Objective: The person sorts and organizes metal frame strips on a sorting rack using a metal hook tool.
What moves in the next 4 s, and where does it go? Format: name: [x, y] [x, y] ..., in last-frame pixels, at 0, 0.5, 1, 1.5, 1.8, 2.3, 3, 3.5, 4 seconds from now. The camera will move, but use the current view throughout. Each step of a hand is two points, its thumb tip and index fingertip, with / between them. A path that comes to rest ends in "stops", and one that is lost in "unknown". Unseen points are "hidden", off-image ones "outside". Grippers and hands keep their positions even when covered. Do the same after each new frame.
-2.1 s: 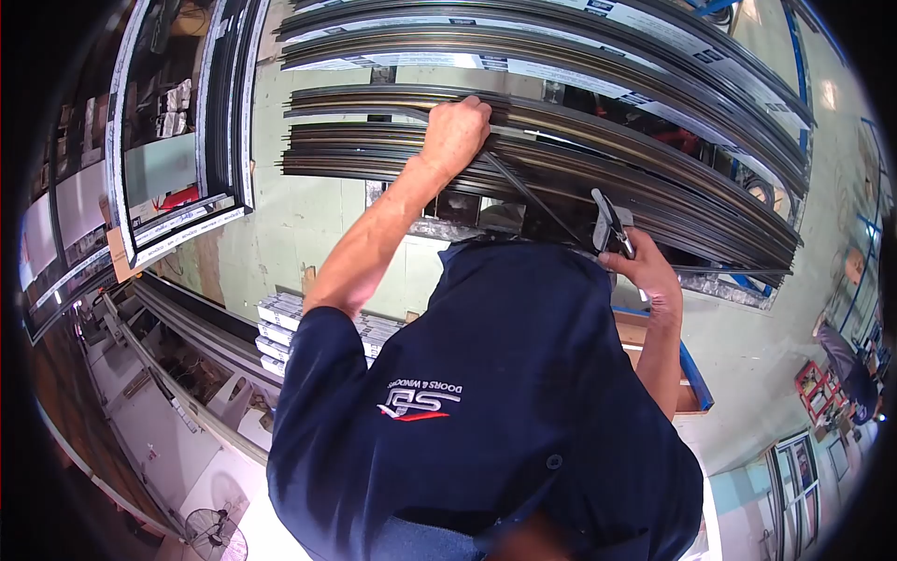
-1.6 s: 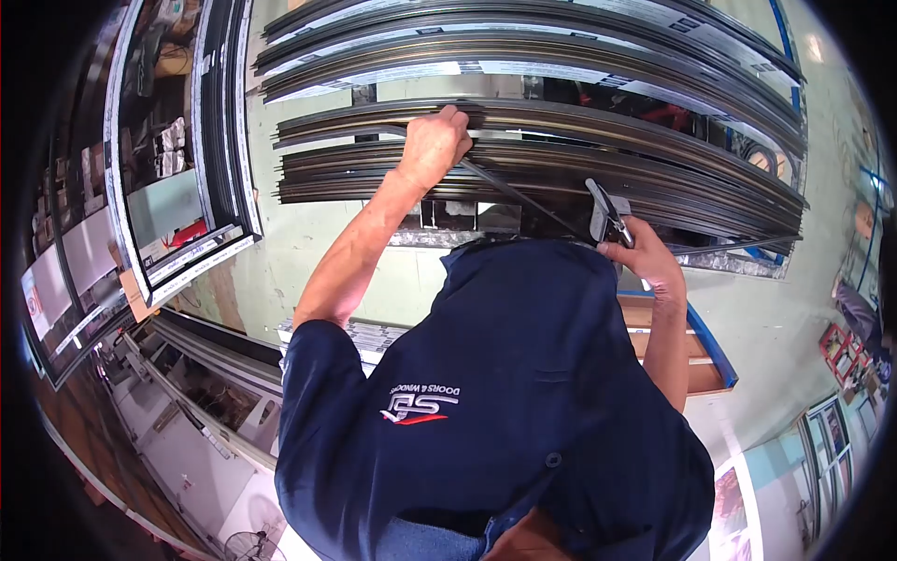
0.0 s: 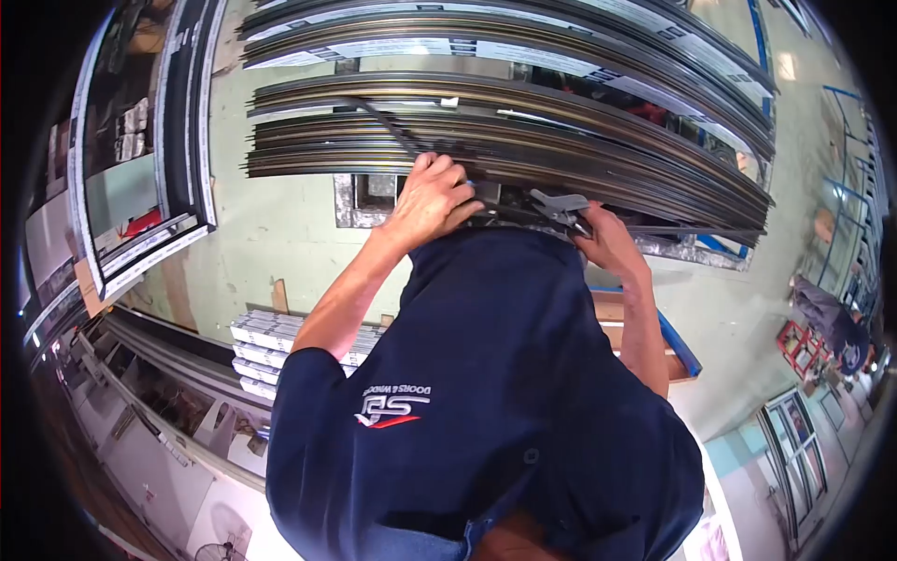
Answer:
gray metal miter shears: [563, 212] [472, 163] [409, 207] [409, 208] [416, 206] [406, 206] [398, 201] [401, 197] [405, 195]
long black rubber gasket strip: [498, 208] [385, 148] [373, 146] [369, 154] [371, 151] [366, 152] [359, 151] [363, 150] [366, 148]
left hand: [477, 205]/[465, 196] [459, 224]/[451, 178] [428, 178]/[428, 190] [418, 181]/[422, 177] [428, 182]/[424, 178] [414, 178]/[425, 189] [410, 183]/[423, 193] [421, 178]/[421, 190] [426, 185]/[426, 185]
right hand: [575, 234]/[572, 210] [463, 194]/[444, 179] [467, 95]/[475, 123] [470, 50]/[467, 87] [476, 48]/[459, 82] [464, 49]/[449, 86] [447, 103]/[461, 98] [451, 112]/[445, 109] [448, 112]/[442, 106]

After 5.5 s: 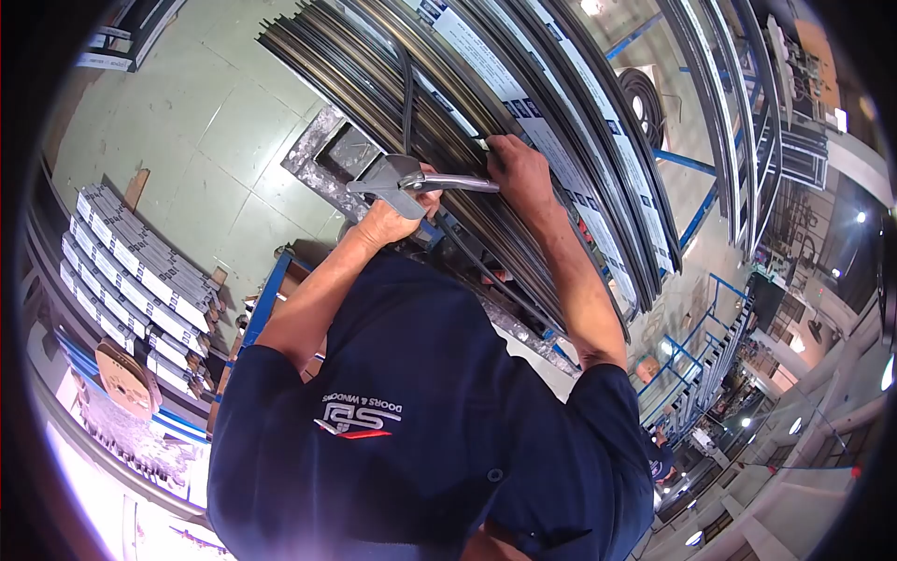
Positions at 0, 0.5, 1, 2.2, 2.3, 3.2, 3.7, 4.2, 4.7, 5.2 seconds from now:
gray metal miter shears: [409, 184] [411, 183] [411, 182] [458, 207] [506, 237] [572, 381] [591, 407] [609, 388] [622, 372] [624, 365]
long black rubber gasket strip: [408, 121] [408, 121] [408, 121] [433, 133] [446, 157] [556, 332] [574, 351] [611, 365] [626, 342] [626, 330]
left hand: [437, 190]/[437, 181] [439, 188]/[437, 182] [441, 193]/[435, 180] [478, 226]/[471, 227] [501, 249]/[496, 239] [553, 345]/[554, 336] [537, 337]/[538, 323] [615, 368]/[617, 361] [627, 334]/[623, 326] [617, 329]/[618, 322]
right hand: [491, 159]/[491, 143] [489, 158]/[494, 151] [487, 158]/[493, 144] [489, 258]/[531, 196] [489, 252]/[528, 210] [586, 381]/[577, 350] [608, 395]/[610, 378] [615, 375]/[618, 361] [631, 365]/[628, 358] [629, 354]/[625, 352]

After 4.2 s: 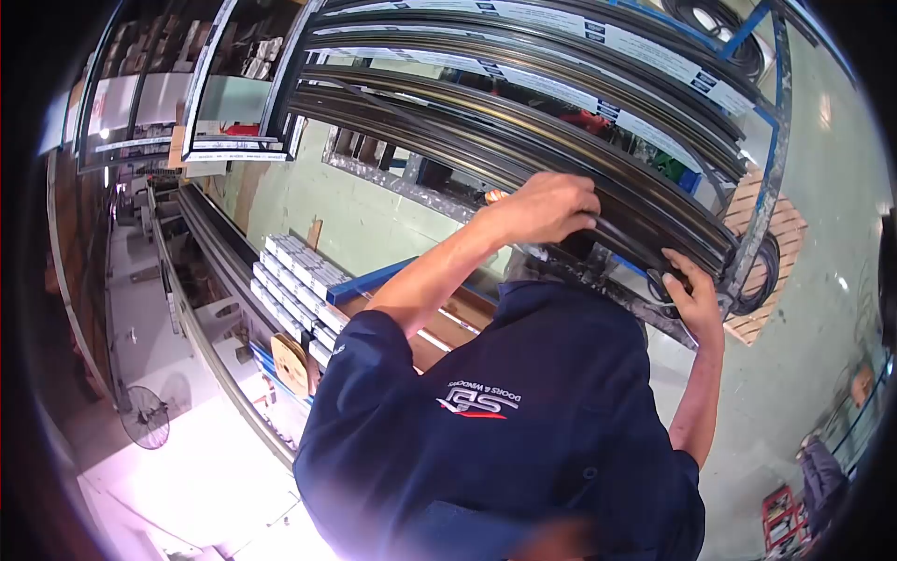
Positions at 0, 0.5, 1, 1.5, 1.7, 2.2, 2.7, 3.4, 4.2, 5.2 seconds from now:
gray metal miter shears: [686, 323] [738, 307] [745, 298] [742, 293] [743, 295] [746, 298] [751, 298] [742, 302] [622, 324] [482, 215]
long black rubber gasket strip: [619, 241] [695, 225] [693, 207] [671, 193] [659, 190] [613, 164] [545, 134] [474, 113] [413, 99] [368, 91]
left hand: [590, 226]/[593, 214] [663, 196]/[654, 186] [658, 201]/[647, 185] [712, 282]/[732, 259] [715, 273]/[732, 255] [678, 239]/[695, 224] [528, 152]/[538, 132] [377, 100]/[379, 84] [327, 86]/[324, 77] [302, 79]/[301, 79]
right hand: [672, 280]/[671, 252] [745, 285]/[746, 279] [742, 268]/[742, 272] [742, 267]/[746, 274] [741, 266]/[744, 273] [741, 266]/[746, 275] [740, 264]/[749, 278] [741, 268]/[749, 279] [662, 288]/[644, 282] [493, 200]/[488, 193]

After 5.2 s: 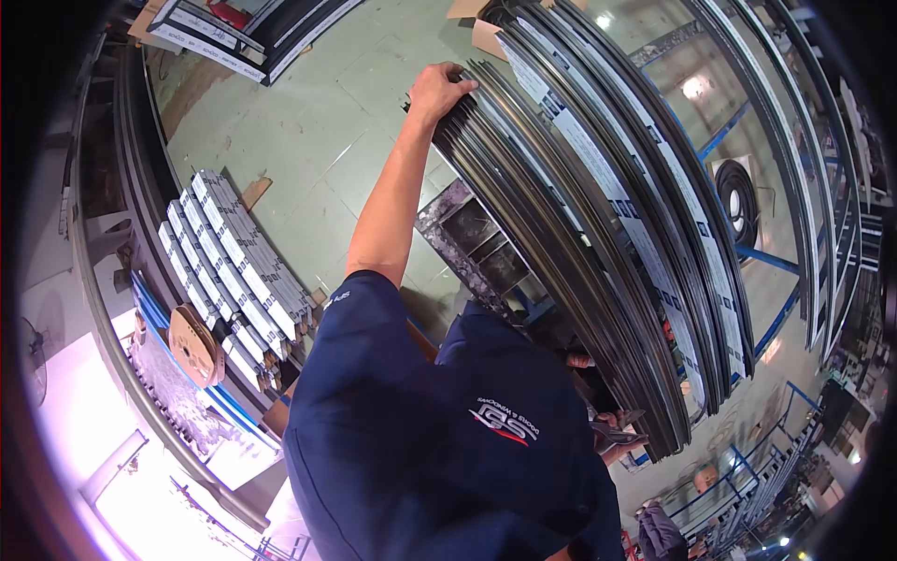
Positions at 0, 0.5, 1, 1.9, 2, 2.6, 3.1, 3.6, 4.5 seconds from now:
gray metal miter shears: [619, 436] [613, 443] [639, 434] [655, 414] [656, 413] [663, 413] [661, 419] [655, 420] [611, 458]
long black rubber gasket strip: [575, 224] [579, 230] [599, 275] [643, 313] [644, 313] [609, 258] [608, 258] [608, 260] [627, 319]
left hand: [476, 85]/[460, 72] [477, 85]/[462, 71] [465, 76]/[451, 62] [465, 75]/[452, 65] [465, 75]/[453, 65] [462, 77]/[461, 65] [454, 77]/[462, 68] [457, 78]/[462, 69] [505, 77]/[491, 53]
right hand: [641, 443]/[622, 413] [642, 446]/[625, 417] [653, 404]/[674, 397] [664, 389]/[652, 401] [665, 386]/[653, 401] [676, 384]/[666, 379] [676, 389]/[667, 382] [672, 390]/[662, 384] [626, 468]/[623, 429]

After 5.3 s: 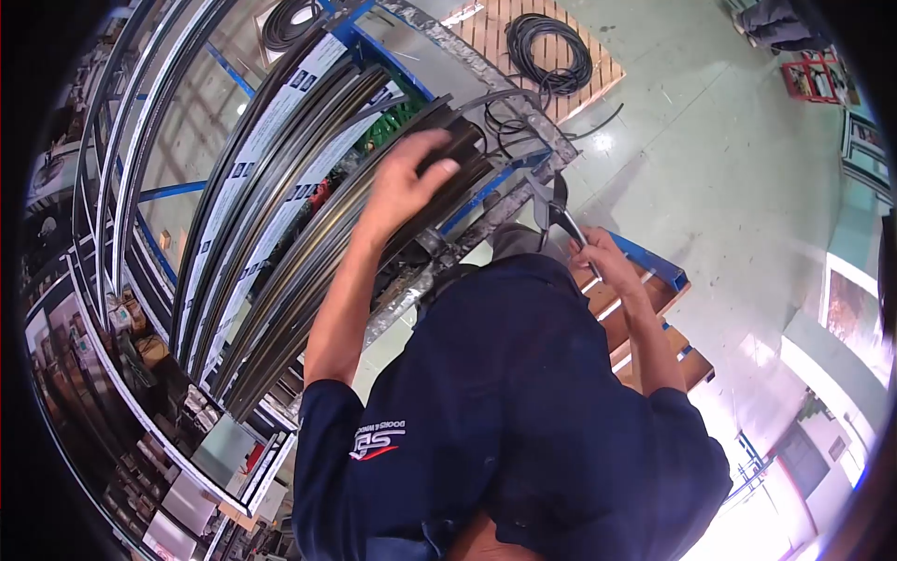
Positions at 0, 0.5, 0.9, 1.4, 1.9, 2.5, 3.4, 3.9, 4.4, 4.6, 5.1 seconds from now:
gray metal miter shears: [558, 213] [583, 169] [560, 118] [504, 76] [506, 73] [498, 77] [527, 57] [526, 67] [485, 138] [470, 145] [464, 145]
long black rubber gasket strip: [484, 100] [484, 100] [481, 99] [464, 94] [475, 92] [470, 93] [471, 69] [459, 74] [458, 88] stops
left hand: [453, 169]/[444, 141] [556, 196]/[554, 212] [417, 126]/[406, 117] [429, 113]/[422, 99] [451, 112]/[445, 97] [452, 110]/[445, 100] [449, 108]/[441, 97] [434, 104]/[423, 97] [428, 125]/[420, 119] stops
right hand: [576, 260]/[579, 253] [592, 187]/[550, 176] [539, 129]/[520, 122] [504, 103]/[509, 100] [515, 88]/[514, 83] [517, 89]/[513, 81] [512, 58]/[493, 53] [510, 74]/[489, 73] [483, 159]/[497, 170] [471, 166]/[485, 176] [466, 162]/[473, 172]

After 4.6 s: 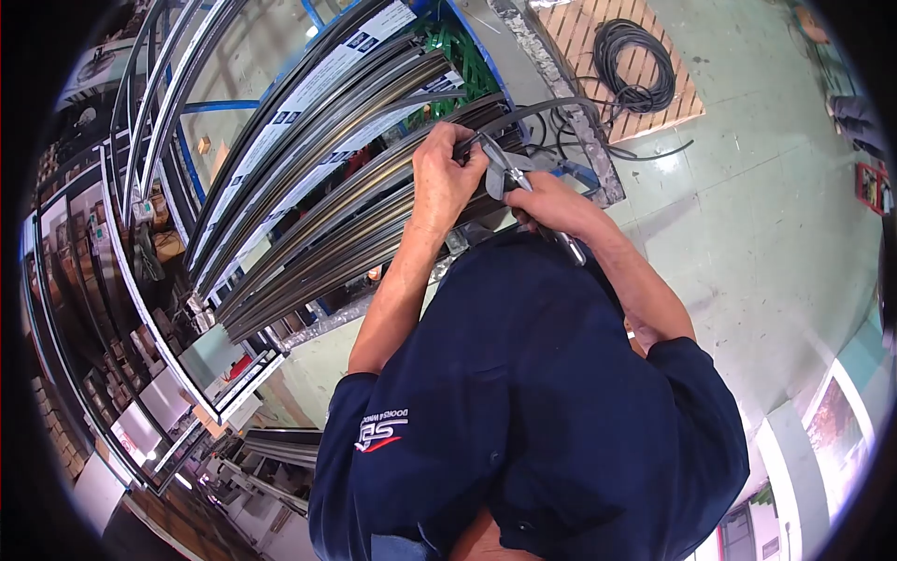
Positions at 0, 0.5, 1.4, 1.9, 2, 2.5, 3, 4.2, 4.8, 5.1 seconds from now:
gray metal miter shears: [514, 174] [508, 171] [509, 170] [526, 141] [528, 136] [637, 146] [592, 139] hidden hidden hidden
long black rubber gasket strip: [519, 114] [524, 115] [527, 111] [557, 93] [560, 90] [547, 129] [470, 222] [115, 334] [378, 105] [812, 213]
left hand: [476, 145]/[468, 136] [481, 147]/[472, 137] [483, 146]/[473, 132] [541, 95]/[526, 108] [544, 88]/[530, 98] [510, 152]/[503, 170] [356, 299]/[375, 303] [156, 355]/[175, 354] [296, 251]/[322, 249] [574, 194]/[583, 181]
right hand: [508, 198]/[519, 211] [504, 191]/[510, 198] [507, 187]/[512, 193] [518, 160]/[525, 164] [517, 157]/[528, 165] [604, 159]/[597, 139] [577, 172]/[583, 167] unknown

